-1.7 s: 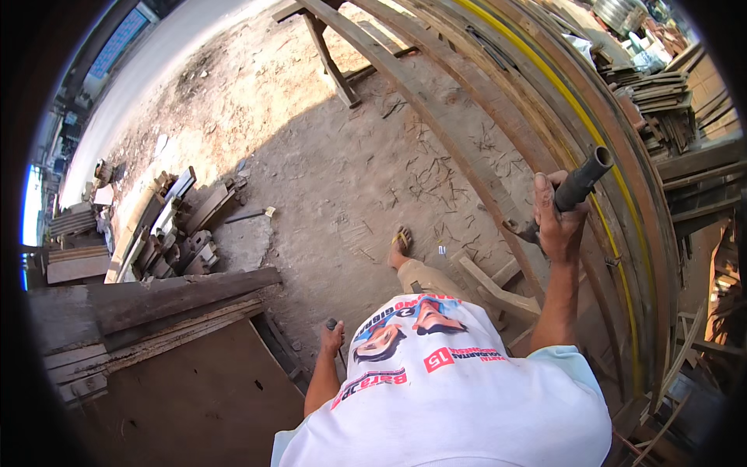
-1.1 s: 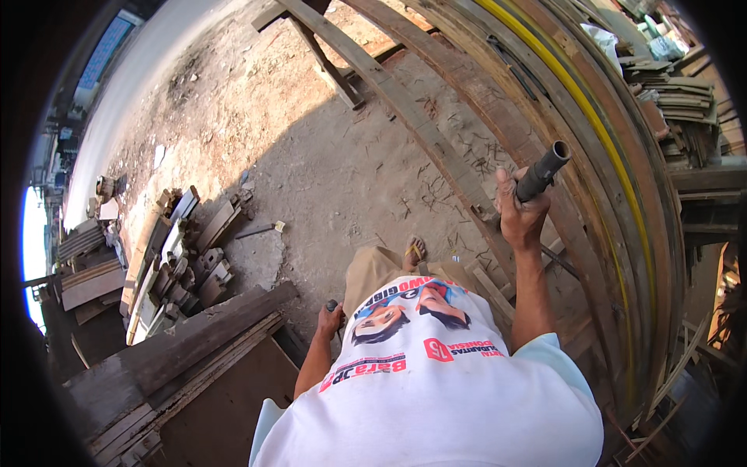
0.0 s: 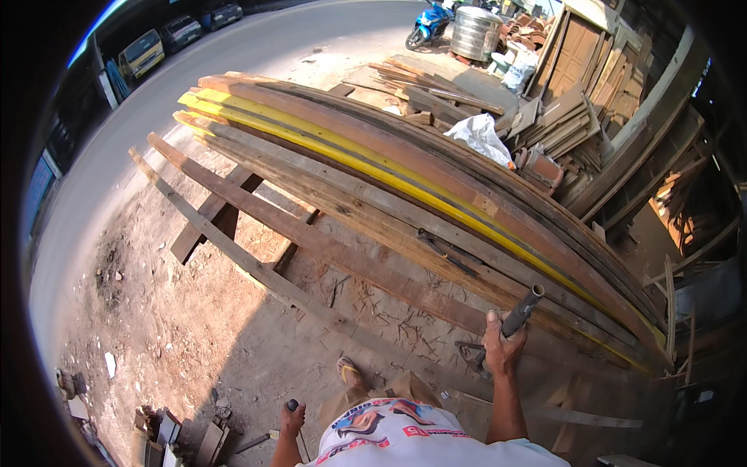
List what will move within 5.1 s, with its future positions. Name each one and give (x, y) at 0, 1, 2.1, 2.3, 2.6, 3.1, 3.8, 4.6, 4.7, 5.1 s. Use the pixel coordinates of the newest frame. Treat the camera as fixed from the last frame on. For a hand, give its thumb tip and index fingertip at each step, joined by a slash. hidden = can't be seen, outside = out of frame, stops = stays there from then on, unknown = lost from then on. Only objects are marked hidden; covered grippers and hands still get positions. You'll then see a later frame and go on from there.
claw hammer with black pipe handle: (504, 330) (523, 320) (476, 326) (492, 354) (508, 369) (475, 390) outside (457, 455) (460, 452) (465, 445)
screwdriver with thick black handle: (295, 417) (308, 398) (323, 285) (327, 276) (339, 260) (343, 221) (325, 201) (329, 211) (328, 211) (322, 207)
left hand: (303, 405)/(297, 407) (325, 400)/(311, 401) (348, 272)/(344, 278) (344, 262)/(340, 275) (353, 251)/(349, 266) (333, 186)/(337, 194) (324, 188)/(314, 186) (321, 216)/(315, 200) (324, 217)/(317, 198) (323, 210)/(307, 186)
right hand: (492, 313)/(495, 330) (516, 298)/(510, 309) (481, 307)/(475, 317) (507, 338)/(499, 348) (530, 350)/(518, 363) (498, 376)/(487, 385) outside (468, 440)/(456, 444) (472, 437)/(460, 440) (476, 429)/(465, 433)

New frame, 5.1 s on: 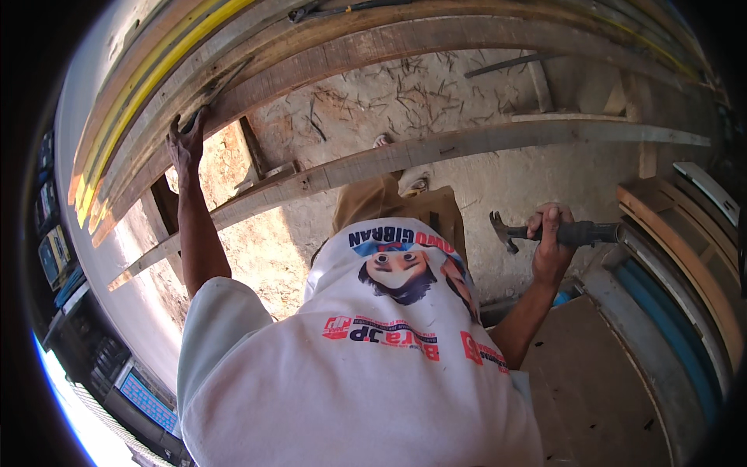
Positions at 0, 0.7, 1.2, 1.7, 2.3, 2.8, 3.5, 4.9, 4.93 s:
claw hammer with black pipe handle: (549, 233) (508, 231) (488, 240) (432, 244) (391, 216) (319, 224) (308, 224) (376, 250) (386, 250)
screwdriver with thick black handle: (203, 110) (213, 94) (231, 85) (209, 104) (169, 223) (166, 248) (153, 270) (208, 225) (220, 220)
long narrow grey-brown wooden plank: (379, 161) (379, 161) (379, 161) (379, 161) (379, 161) (237, 193) (375, 110) stops
left hand: (203, 113)/(176, 118) (209, 95)/(189, 91) (228, 95)/(209, 77) (208, 114)/(196, 111) (165, 219)/(153, 213) (175, 252)/(154, 237) (160, 277)/(142, 260) (186, 228)/(194, 202) (197, 223)/(205, 198)
right hand: (553, 207)/(542, 214) (500, 224)/(501, 223) (478, 240)/(486, 229) (430, 248)/(443, 228) (378, 231)/(388, 219) (311, 236)/(324, 230) (302, 233)/(314, 239) (362, 256)/(366, 262) (369, 257)/(373, 263)

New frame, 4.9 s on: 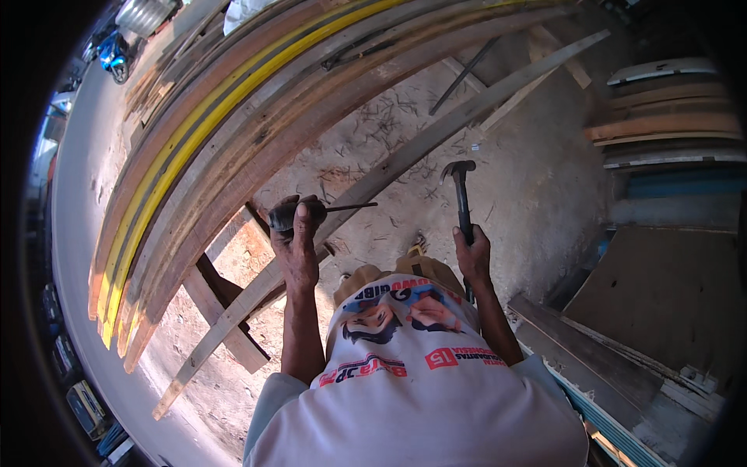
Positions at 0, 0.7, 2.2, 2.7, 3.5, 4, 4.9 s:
claw hammer with black pipe handle: (465, 219) (518, 138) (516, 96) (482, 63) outside (436, 15) (356, 22)
screwdriver with thick black handle: (321, 210) (411, 129) (436, 138) (456, 109) (449, 114) (447, 124) (423, 146)
long narrow grey-brown wooden plank: (368, 189) (368, 189) (368, 189) (368, 189) (368, 189) (368, 189) (461, 127)
left hand: (299, 211)/(297, 199) (398, 120)/(400, 127) (436, 134)/(418, 140) (473, 103)/(447, 105) (465, 102)/(442, 109) (463, 109)/(441, 113) (429, 133)/(416, 147)
right hand: (455, 232)/(459, 241) (509, 143)/(515, 152) (522, 103)/(521, 97) (497, 62)/(477, 49) outside (461, 21)/(443, 16) (385, 55)/(367, 47)

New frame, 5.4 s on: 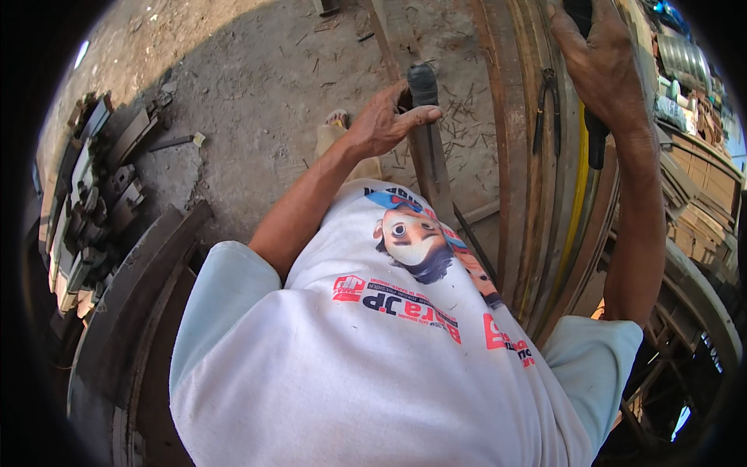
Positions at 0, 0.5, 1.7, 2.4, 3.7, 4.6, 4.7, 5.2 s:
claw hammer with black pipe handle: (579, 18) (544, 34) (503, 211) (555, 135) (514, 117) (470, 203) (459, 204) (456, 236)
screwdriver with thick black handle: (426, 104) (425, 111) (409, 87) (416, 93) (450, 163) (443, 108) (447, 115) (439, 148)
long narrow grey-brown wooden plank: (430, 163) (433, 172) (430, 173) (434, 177) (439, 200) stops
left hand: (439, 114)/(422, 100) (442, 119)/(427, 112) (420, 81)/(417, 78) (425, 94)/(423, 93) (461, 164)/(444, 141) (471, 131)/(451, 100) (472, 140)/(456, 107) (460, 164)/(448, 140)
right hand: (532, 36)/(545, 6) (541, 41)/(551, 24) (495, 217)/(499, 211) (538, 140)/(551, 123) (511, 119)/(503, 82) (463, 216)/(473, 211) (456, 217)/(467, 212) (455, 251)/(464, 229)

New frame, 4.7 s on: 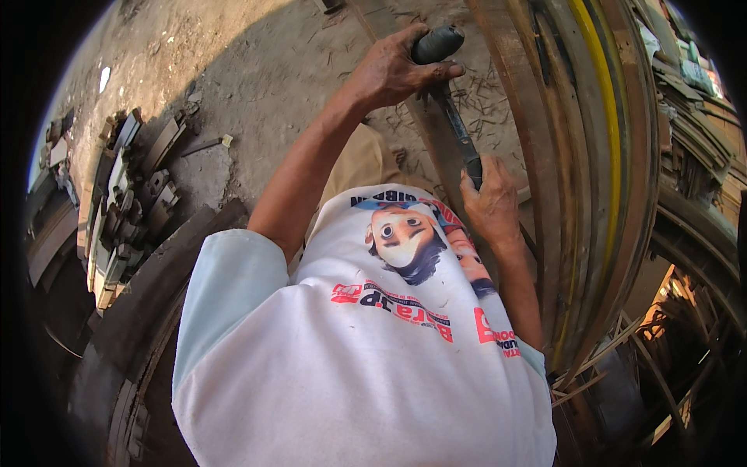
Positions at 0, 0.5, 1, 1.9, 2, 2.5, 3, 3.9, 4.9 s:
claw hammer with black pipe handle: (469, 158) (469, 194) (487, 175) (501, 97) (495, 75) (360, 22) (442, 61) (452, 196) (467, 47)
screwdriver with thick black handle: (427, 54) (426, 89) (395, 83) (475, 75) (407, 44) (378, 57) (384, 60) (377, 40) (339, 44)
long narrow grey-brown wooden plank: (444, 152) (444, 152) (444, 152) (444, 152) (444, 152) (426, 130) (413, 130) (415, 118) outside
left hand: (459, 73)/(439, 48) (452, 101)/(437, 81) (424, 86)/(411, 81) (483, 93)/(472, 74) (439, 59)/(417, 44) (407, 59)/(396, 59) (405, 37)/(392, 48) (392, 22)/(372, 32) (354, 15)/(359, 34)
right hand: (468, 173)/(480, 165) (468, 211)/(478, 186) (496, 196)/(502, 164) (468, 92)/(470, 84) (453, 66)/(461, 62) (344, 46)/(366, 37) (406, 57)/(421, 58) (433, 200)/(440, 200) (482, 22)/(487, 28)

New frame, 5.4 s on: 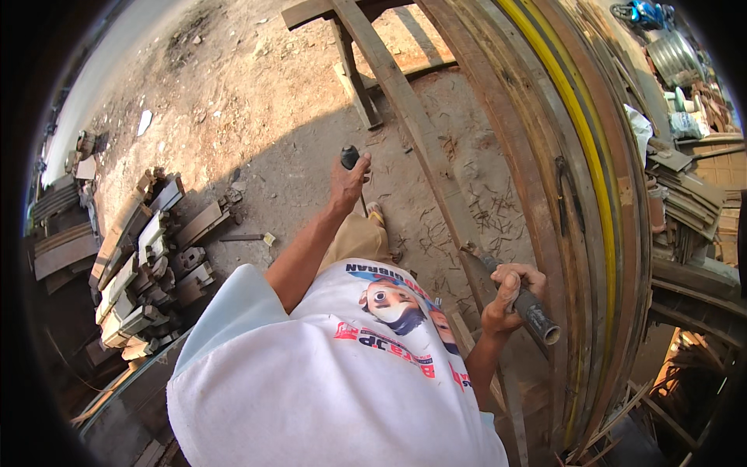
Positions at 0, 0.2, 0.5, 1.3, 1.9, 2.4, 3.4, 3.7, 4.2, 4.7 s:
claw hammer with black pipe handle: (509, 287) (509, 302) (483, 320) (436, 292) (480, 88) outside outside outside outside outside
screwdriver with thick black handle: (354, 174) (332, 152) (332, 70) (358, 33) (358, 26) (380, 36) stops
long narrow grey-brown wooden plank: (451, 201) (451, 201) (451, 201) (395, 79) (381, 73) (396, 84) (394, 104) (399, 103) stops
left hand: (368, 152)/(362, 159) (344, 127)/(337, 130) (341, 50)/(334, 53) (351, 8)/(354, 18) (364, 11)/(365, 27) (386, 22)/(380, 35) (385, 19)/(379, 31) (385, 20)/(381, 33) stops
right hand: (507, 271)/(515, 267) (512, 299)/(522, 289) (466, 340)/(488, 316) (422, 281)/(459, 284) (456, 88)/(470, 91) outside outside outside outside outside

